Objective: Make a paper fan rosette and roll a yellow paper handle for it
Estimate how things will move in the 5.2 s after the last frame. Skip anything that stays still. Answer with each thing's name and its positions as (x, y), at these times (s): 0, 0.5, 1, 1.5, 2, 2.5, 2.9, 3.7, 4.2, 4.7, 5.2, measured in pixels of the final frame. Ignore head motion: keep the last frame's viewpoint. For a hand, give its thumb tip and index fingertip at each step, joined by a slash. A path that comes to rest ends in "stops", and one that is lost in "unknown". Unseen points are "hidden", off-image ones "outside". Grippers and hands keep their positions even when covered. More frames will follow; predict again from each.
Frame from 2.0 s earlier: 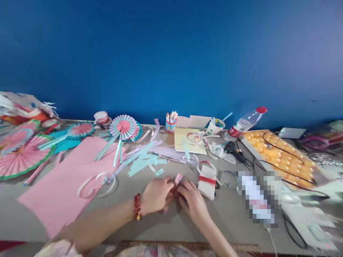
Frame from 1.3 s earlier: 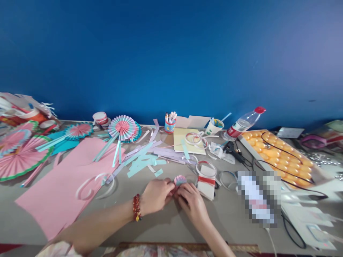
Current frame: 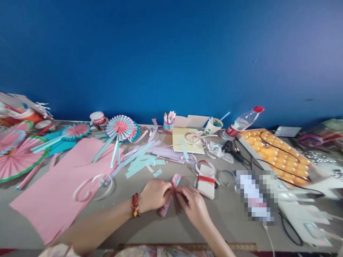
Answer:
pink pleated paper fan: (171, 193) (171, 194) (171, 193) (167, 186) (159, 184) stops
left hand: (170, 190)/(171, 193) (169, 191)/(170, 196) (170, 189)/(171, 194) (164, 183)/(165, 186) (158, 184)/(160, 182) (159, 183)/(160, 184) stops
right hand: (179, 193)/(175, 194) (180, 194)/(177, 194) (177, 192)/(174, 192) (171, 185)/(171, 188) (164, 180)/(163, 184) (164, 178)/(164, 182) (171, 174)/(168, 174) (169, 185)/(166, 183) (170, 182)/(166, 184) (168, 183)/(164, 185) (166, 185)/(163, 186)

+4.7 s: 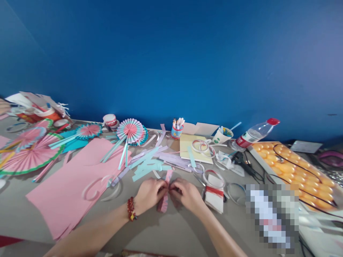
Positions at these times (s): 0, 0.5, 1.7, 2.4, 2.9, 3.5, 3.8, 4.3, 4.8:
right hand: (174, 190)/(170, 192) (172, 192)/(169, 193) (172, 191)/(170, 193) (169, 190)/(170, 193) (171, 191)/(170, 193) (176, 203)/(172, 196) (174, 203)/(168, 199) (183, 186)/(183, 193) (176, 191)/(175, 195)

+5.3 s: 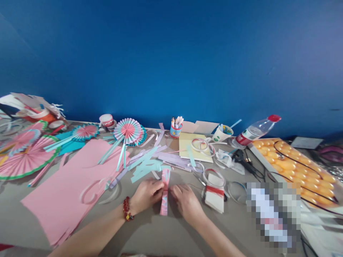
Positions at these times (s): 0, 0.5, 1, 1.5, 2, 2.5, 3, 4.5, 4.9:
pink pleated paper fan: (165, 191) (167, 195) (166, 199) (167, 194) (167, 191) (168, 189) (166, 194) (166, 197) (166, 197)
left hand: (161, 188)/(162, 193) (165, 197)/(168, 198) (168, 192)/(165, 198) (170, 196)/(168, 193) (166, 191)/(167, 188) (164, 189)/(167, 192) (163, 188)/(165, 193) (164, 191)/(165, 195) (166, 192)/(166, 194)
right hand: (179, 197)/(172, 197) (173, 190)/(175, 194) (173, 198)/(172, 200) (171, 190)/(171, 197) (171, 186)/(172, 194) (171, 189)/(171, 195) (171, 192)/(172, 196) (171, 193)/(172, 196) (175, 192)/(176, 195)

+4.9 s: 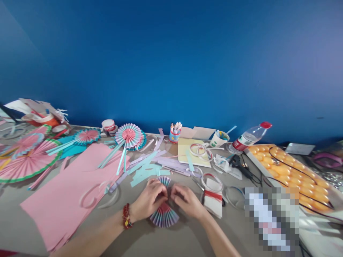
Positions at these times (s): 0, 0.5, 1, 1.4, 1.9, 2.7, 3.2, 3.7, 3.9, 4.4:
left hand: (165, 196)/(165, 198) (166, 197)/(166, 200) (165, 194)/(166, 198) (166, 195)/(166, 198) (162, 196)/(164, 198) (161, 197)/(168, 195) (162, 197)/(171, 196) (164, 196)/(171, 195) (162, 193)/(169, 193) (157, 191)/(167, 186)
right hand: (174, 196)/(175, 200) (171, 196)/(173, 199) (174, 200)/(172, 203) (171, 198)/(170, 200) (170, 201)/(169, 205) (171, 202)/(169, 202) (171, 201)/(169, 201) (171, 200)/(168, 199) (172, 201)/(168, 202) (171, 203)/(170, 206)

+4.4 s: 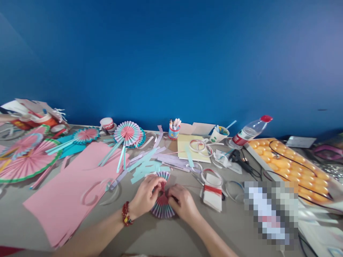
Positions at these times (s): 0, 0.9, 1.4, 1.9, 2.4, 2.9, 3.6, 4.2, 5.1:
black-handled scissors: hidden (207, 187) (207, 187) (207, 187) (214, 196) (199, 208) (179, 199) stops
white card wound with red thread: (213, 192) (213, 193) (211, 186) (197, 167) stops
thin white tape roll: (212, 177) (212, 178) (210, 177) (193, 152) stops
left hand: (157, 187)/(167, 182) (160, 187)/(164, 191) (158, 187)/(164, 193) (161, 190)/(166, 193) (161, 187)/(166, 190) (163, 186)/(169, 188) stops
right hand: (171, 198)/(170, 201) (215, 184)/(220, 172) (210, 191)/(212, 181) (208, 166)/(209, 161) (223, 206)/(221, 203) (206, 217)/(205, 210) (187, 203)/(185, 196) (183, 202)/(183, 196) (187, 204)/(184, 195)

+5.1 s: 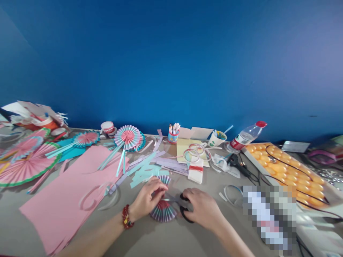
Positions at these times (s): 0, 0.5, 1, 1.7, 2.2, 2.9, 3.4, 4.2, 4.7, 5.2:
pink pleated paper fan: (163, 198) (163, 197) (163, 197) (164, 195) (164, 195) (167, 190) (165, 198) (163, 208) (164, 207) (166, 210)
black-handled scissors: (180, 202) (209, 209) (206, 208) (198, 200) (205, 204) stops
left hand: (163, 190)/(167, 191) (164, 180)/(168, 182) (192, 152)/(198, 145) (168, 200)/(163, 194) (160, 198)/(160, 200) (162, 192)/(165, 194) (163, 199)/(165, 201) (163, 199)/(162, 203) (163, 199)/(164, 198) (167, 202)/(165, 201)
right hand: (186, 209)/(183, 199) (212, 218)/(218, 216) (210, 217)/(215, 216) (193, 202)/(192, 201) (173, 199)/(171, 203) (170, 193)/(169, 194) (180, 199)/(176, 180) (174, 199)/(164, 198) (173, 197)/(166, 198) (171, 200)/(168, 200)

